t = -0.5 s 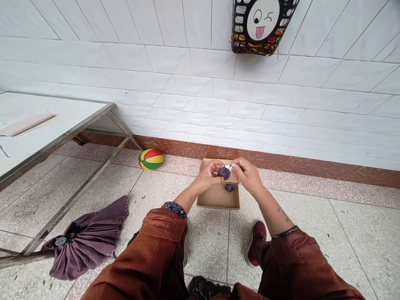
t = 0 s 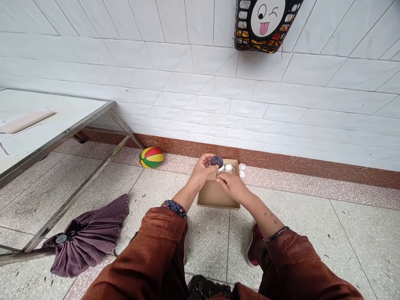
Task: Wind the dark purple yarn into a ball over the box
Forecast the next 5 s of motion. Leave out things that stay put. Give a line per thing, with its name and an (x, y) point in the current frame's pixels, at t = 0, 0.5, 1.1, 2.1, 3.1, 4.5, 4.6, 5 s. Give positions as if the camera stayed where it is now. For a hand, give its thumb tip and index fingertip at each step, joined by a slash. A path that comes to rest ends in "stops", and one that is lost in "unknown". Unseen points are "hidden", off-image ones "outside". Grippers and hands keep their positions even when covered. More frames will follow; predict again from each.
large dark purple yarn ball: (217, 162) (225, 172) (220, 163) (213, 159) (212, 160) (228, 174) (228, 171) (208, 156)
left hand: (220, 167)/(215, 158) (226, 180)/(225, 168) (222, 168)/(217, 159) (215, 161)/(209, 155) (215, 162)/(209, 157) (228, 180)/(227, 170) (226, 176)/(226, 166) (211, 158)/(205, 153)
right hand: (218, 180)/(216, 182) (231, 166)/(230, 170) (221, 177)/(220, 179) (217, 183)/(217, 185) (215, 185)/(216, 188) (234, 164)/(232, 169) (232, 166)/(231, 170) (217, 181)/(218, 185)

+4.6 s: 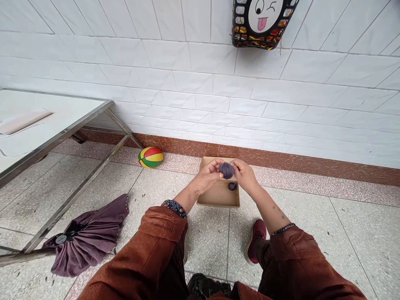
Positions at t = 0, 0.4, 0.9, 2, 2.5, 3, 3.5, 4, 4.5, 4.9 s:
large dark purple yarn ball: (226, 170) (206, 155) (226, 169) (226, 168) (218, 162) (229, 170) (225, 168) (214, 163) (222, 166) (215, 167)
left hand: (224, 175)/(224, 165) (209, 157)/(203, 152) (224, 174)/(225, 163) (224, 172)/(225, 162) (222, 166)/(218, 158) (229, 173)/(231, 163) (225, 171)/(226, 163) (216, 165)/(212, 157) (222, 171)/(219, 160) (217, 172)/(215, 163)
right hand: (231, 164)/(229, 169) (216, 181)/(216, 185) (232, 162)/(231, 167) (231, 164)/(229, 168) (219, 177)/(219, 181) (233, 161)/(232, 165) (231, 163)/(229, 168) (221, 176)/(223, 181) (227, 166)/(229, 172) (221, 174)/(221, 179)

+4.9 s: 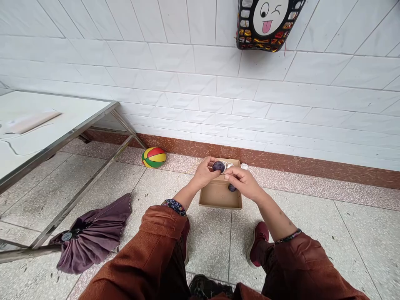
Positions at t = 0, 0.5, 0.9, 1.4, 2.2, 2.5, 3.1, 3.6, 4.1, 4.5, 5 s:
large dark purple yarn ball: (218, 167) (224, 167) (215, 164) (228, 171) (230, 180) (219, 163) (229, 179) (218, 164) (230, 177) (216, 161) (228, 177)
left hand: (220, 173)/(218, 164) (223, 171)/(222, 158) (218, 168)/(213, 156) (226, 175)/(228, 159) (229, 185)/(232, 168) (220, 165)/(217, 155) (228, 186)/(231, 168) (219, 166)/(215, 155) (230, 183)/(231, 165) (216, 163)/(214, 151) (229, 182)/(229, 165)
right hand: (225, 175)/(225, 180) (229, 170)/(228, 174) (220, 181)/(221, 186) (232, 168)/(231, 172) (237, 163)/(236, 167) (224, 177)/(223, 179) (237, 162)/(236, 166) (219, 181)/(219, 185) (234, 164)/(233, 169) (220, 179)/(220, 183) (234, 165)/(232, 169)

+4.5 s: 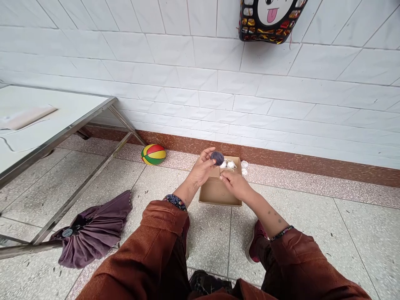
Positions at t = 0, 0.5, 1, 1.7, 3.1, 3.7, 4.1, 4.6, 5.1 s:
large dark purple yarn ball: (217, 158) (229, 175) (219, 164) (231, 171) (223, 169) (221, 165) (226, 173) (223, 165) (230, 179)
left hand: (217, 161)/(215, 149) (230, 180)/(230, 163) (221, 164)/(220, 155) (234, 175)/(237, 162) (226, 174)/(222, 158) (223, 168)/(217, 153) (227, 180)/(226, 156) (224, 170)/(220, 151) (228, 186)/(233, 162)
right hand: (220, 177)/(220, 181) (235, 163)/(233, 167) (222, 176)/(221, 179) (235, 162)/(235, 167) (231, 168)/(231, 172) (227, 175)/(229, 180) (235, 166)/(234, 171) (225, 175)/(224, 179) (240, 161)/(239, 166)

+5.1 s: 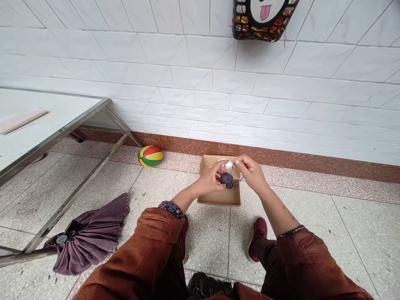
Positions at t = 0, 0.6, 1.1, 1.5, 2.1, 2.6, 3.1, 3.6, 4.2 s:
large dark purple yarn ball: (227, 180) (210, 160) (229, 181) (213, 162) (227, 180) (211, 161) (229, 178) (215, 163) (229, 175)
left hand: (225, 187)/(230, 162) (213, 162)/(205, 151) (228, 188)/(231, 164) (216, 164)/(209, 154) (226, 187)/(230, 166) (213, 162)/(208, 151) (228, 184)/(230, 161) (216, 165)/(211, 152) (228, 181)/(229, 158)
right hand: (236, 161)/(235, 166) (213, 189)/(214, 193) (235, 163)/(234, 168) (217, 184)/(219, 187) (234, 162)/(234, 167) (216, 185)/(218, 188) (235, 163)/(234, 167) (215, 184)/(216, 188) (234, 162)/(233, 167)

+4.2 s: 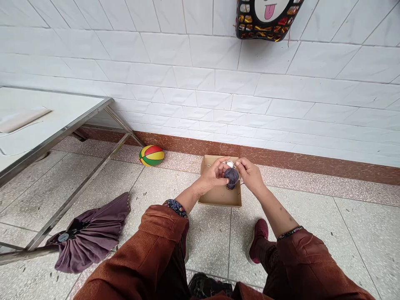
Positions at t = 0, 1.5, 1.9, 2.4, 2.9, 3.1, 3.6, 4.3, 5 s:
large dark purple yarn ball: (231, 176) (219, 166) (225, 169) (231, 177) (216, 159) (214, 161) (232, 185) (214, 161) (233, 184)
left hand: (230, 182)/(231, 159) (223, 169)/(221, 160) (229, 172)/(230, 161) (228, 177)/(234, 162) (216, 162)/(215, 153) (218, 165)/(213, 158) (231, 191)/(234, 172) (216, 165)/(214, 158) (230, 190)/(236, 166)
right hand: (236, 163)/(235, 167) (222, 176)/(222, 181) (229, 169)/(231, 173) (232, 163)/(234, 169) (228, 170)/(226, 171) (224, 178)/(225, 181) (242, 158)/(243, 159) (221, 177)/(221, 181) (240, 159)/(237, 165)

